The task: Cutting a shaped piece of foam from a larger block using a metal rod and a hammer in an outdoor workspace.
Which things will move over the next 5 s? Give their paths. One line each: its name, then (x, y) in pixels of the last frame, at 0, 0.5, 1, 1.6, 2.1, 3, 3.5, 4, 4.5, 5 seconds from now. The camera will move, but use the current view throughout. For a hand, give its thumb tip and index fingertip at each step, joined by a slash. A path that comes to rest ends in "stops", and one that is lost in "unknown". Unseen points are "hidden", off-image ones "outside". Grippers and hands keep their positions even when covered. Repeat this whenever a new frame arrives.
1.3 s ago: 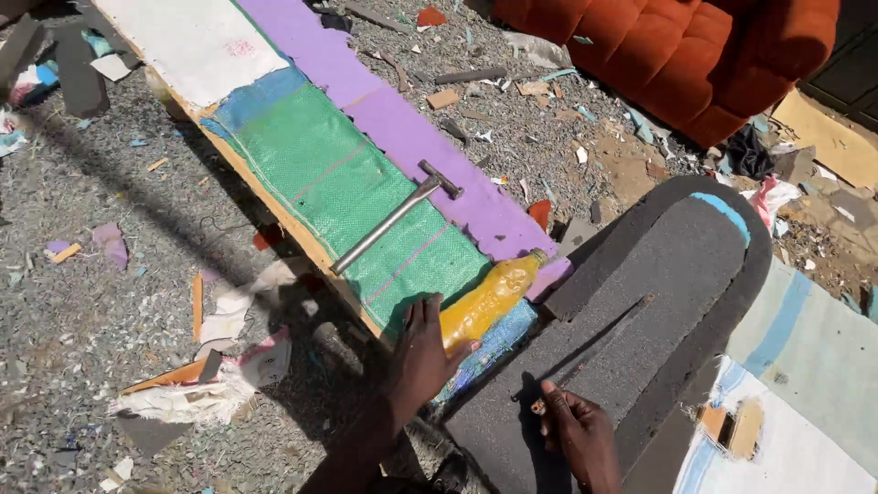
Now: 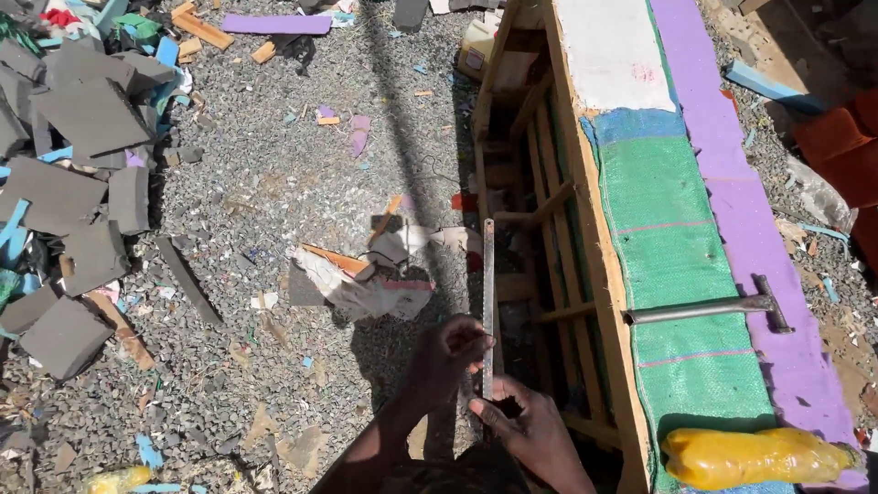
thin metal hacksaw blade: (488, 313) (393, 213) outside outside outside hidden hidden outside outside (425, 117)
square grey foam piece: (93, 117) (93, 117) (93, 117) (93, 117) (93, 117) (93, 117) (93, 117) (174, 42) outside (365, 63)
left hand: (490, 341)/(488, 341) (392, 200)/(392, 194) outside/(312, 18) outside outside (179, 95)/(184, 100) (134, 109)/(121, 104) (164, 54)/(149, 59) (246, 1)/(252, 16) (315, 33)/(324, 35)
right hand: (475, 399)/(478, 392) (411, 248)/(421, 277) (474, 19)/(466, 30) outside outside unknown

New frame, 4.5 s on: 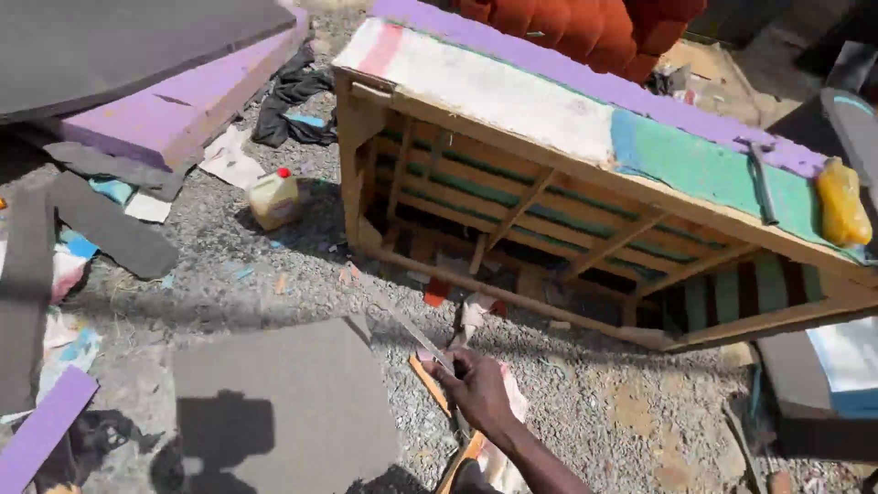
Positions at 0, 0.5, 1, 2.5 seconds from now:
thin metal hacksaw blade: (416, 335) (729, 330) (843, 335) (776, 177)
square grey foam piece: (285, 412) (556, 334) (686, 328) (776, 185)
left hand: (320, 425)/(305, 424) (490, 365)/(471, 354) (629, 329)/(596, 330) (729, 201)/(716, 205)
right hand: (425, 365)/(438, 376) (711, 375)/(683, 372) (817, 379)/(778, 384) (813, 212)/(800, 225)

